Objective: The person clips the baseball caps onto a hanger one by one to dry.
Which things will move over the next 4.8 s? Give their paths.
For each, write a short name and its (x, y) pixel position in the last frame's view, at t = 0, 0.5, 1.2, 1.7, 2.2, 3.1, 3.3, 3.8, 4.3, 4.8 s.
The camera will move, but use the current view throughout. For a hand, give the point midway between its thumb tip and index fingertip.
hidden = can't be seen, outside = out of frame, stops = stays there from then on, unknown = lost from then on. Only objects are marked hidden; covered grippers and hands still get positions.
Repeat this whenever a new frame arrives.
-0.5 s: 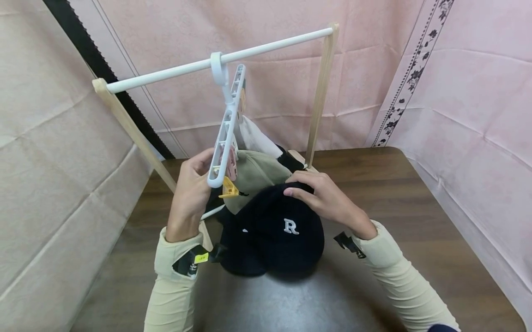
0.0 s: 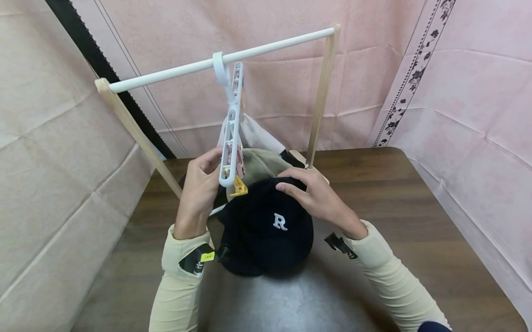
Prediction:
navy cap with white R: (274, 227) (269, 223) (265, 220) (262, 219) (259, 215) (262, 221) (261, 223) (261, 225) (259, 227) (256, 225)
left hand: (234, 152) (236, 152) (238, 152) (239, 152) (240, 153) (246, 158) (245, 162) (245, 167) (232, 167) (228, 181)
right hand: (274, 185) (270, 181) (262, 178) (257, 178) (252, 174) (255, 176) (261, 177) (274, 185) (286, 198) (283, 201)

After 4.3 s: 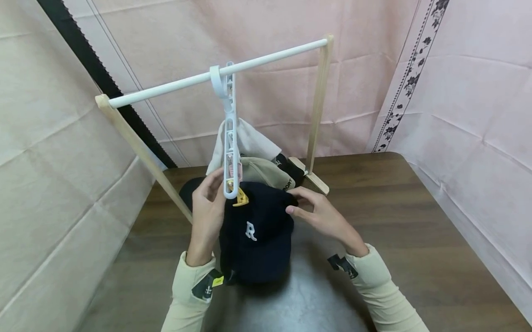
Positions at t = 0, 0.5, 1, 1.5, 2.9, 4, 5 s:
white plastic clip hanger: (230, 127) (230, 127) (230, 127) (230, 124) (230, 123) (240, 121) (251, 116)
navy cap with white R: (257, 231) (254, 229) (255, 223) (253, 222) (235, 216) (222, 207) (230, 199)
white Colorado cap: (253, 143) (254, 142) (255, 142) (258, 142) (262, 149) (274, 164) (281, 167)
khaki Sport cap: (264, 173) (264, 173) (264, 175) (262, 175) (248, 180) (245, 190) (251, 188)
left hand: (230, 173) (226, 186) (228, 193) (219, 194) (174, 194) (175, 172) (216, 170)
right hand: (283, 203) (281, 206) (280, 211) (280, 212) (271, 164) (282, 184) (277, 192)

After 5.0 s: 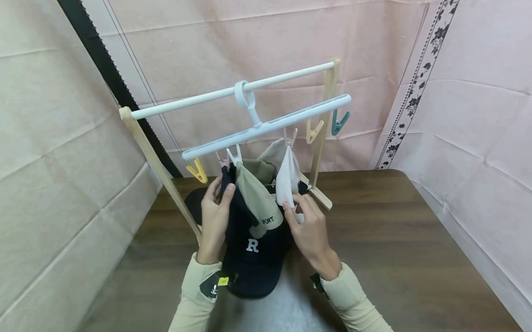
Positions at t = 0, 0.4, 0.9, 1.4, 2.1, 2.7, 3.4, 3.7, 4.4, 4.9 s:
white plastic clip hanger: (261, 129) (260, 129) (260, 127) (262, 126) (261, 130) (259, 130) (258, 133) (251, 137) (241, 142) (248, 140)
navy cap with white R: (237, 207) (233, 204) (231, 201) (228, 191) (224, 181) (221, 173) (226, 160) (226, 164) (228, 163) (230, 162)
white Colorado cap: (288, 178) (286, 178) (285, 176) (284, 181) (276, 195) (281, 200) (271, 210) (262, 217) (254, 220) (258, 218)
khaki Sport cap: (258, 197) (258, 196) (258, 195) (254, 193) (240, 188) (238, 183) (249, 163) (242, 163) (269, 163) (276, 167)
left hand: (225, 179) (227, 184) (222, 182) (221, 173) (223, 168) (217, 165) (243, 184) (232, 192) (219, 194) (223, 185)
right hand: (284, 202) (281, 203) (302, 170) (295, 160) (283, 157) (290, 167) (287, 182) (286, 196) (272, 193) (277, 204)

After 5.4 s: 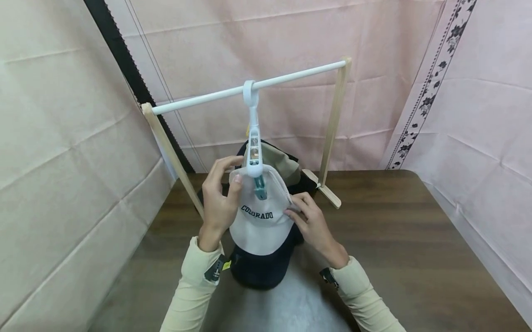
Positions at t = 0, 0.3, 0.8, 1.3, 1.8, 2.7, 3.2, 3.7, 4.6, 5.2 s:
white plastic clip hanger: (254, 141) (252, 140) (250, 138) (247, 137) (242, 138) (240, 141) stops
navy cap with white R: (283, 155) (289, 157) (294, 162) (296, 162) (296, 167) (291, 165) stops
navy cap with white R: (262, 266) (262, 266) (262, 266) (262, 266) (262, 266) (267, 250) (267, 254) (269, 257) (288, 238) (308, 229)
khaki Sport cap: (281, 165) (279, 164) (281, 163) (278, 162) (272, 161) (266, 160) stops
right hand: (283, 206) (281, 206) (282, 202) (290, 202) (291, 214) (282, 214) (278, 216) (277, 212) (293, 203) (308, 197)

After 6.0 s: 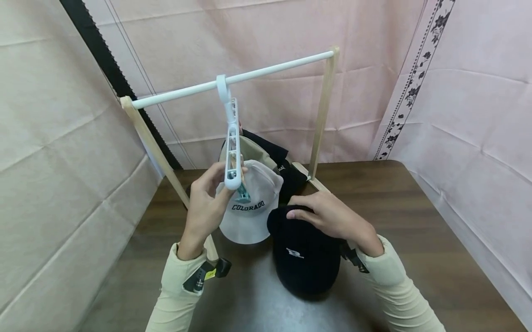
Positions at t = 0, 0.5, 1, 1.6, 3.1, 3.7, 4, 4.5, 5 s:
navy cap with white R: (278, 155) (276, 154) (280, 157) (279, 155) (273, 147) (271, 146) (274, 155) (272, 155) (277, 155)
navy cap with white R: (305, 251) (289, 252) (279, 247) (269, 239) (260, 226) (254, 220) (249, 222) (250, 220) (252, 211)
white Colorado cap: (250, 202) (252, 197) (254, 190) (255, 183) (257, 167) (252, 169) (247, 172) (247, 172) (238, 167)
left hand: (238, 172) (243, 169) (233, 164) (234, 166) (241, 172) (232, 175) (219, 174) (210, 172) (208, 173)
right hand: (287, 217) (270, 217) (258, 224) (254, 214) (251, 190) (266, 170) (276, 157) (273, 154) (279, 163)

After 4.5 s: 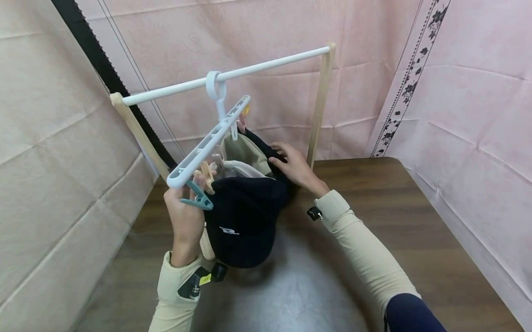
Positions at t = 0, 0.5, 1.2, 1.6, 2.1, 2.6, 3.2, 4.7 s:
white plastic clip hanger: (219, 132) (220, 131) (232, 124) (238, 122) (248, 117) (249, 116) (251, 121) (253, 123)
navy cap with white R: (268, 153) (273, 153) (283, 155) (290, 155) (296, 146) (292, 135) (281, 125) (263, 123)
navy cap with white R: (244, 219) (247, 211) (245, 207) (238, 200) (248, 200) (254, 209) (268, 200) (270, 203)
white Colorado cap: (241, 171) (232, 166) (233, 162) (237, 162) (246, 166) (258, 168) (262, 158) (242, 165)
khaki Sport cap: (246, 152) (248, 151) (260, 151) (269, 158) (277, 157) (271, 143) (269, 135) (243, 139)
left hand: (203, 171) (201, 173) (203, 170) (204, 159) (213, 163) (228, 170) (247, 168) (235, 182)
right hand: (268, 152) (275, 161) (286, 167) (294, 168) (300, 161) (302, 153) (293, 152) (269, 171)

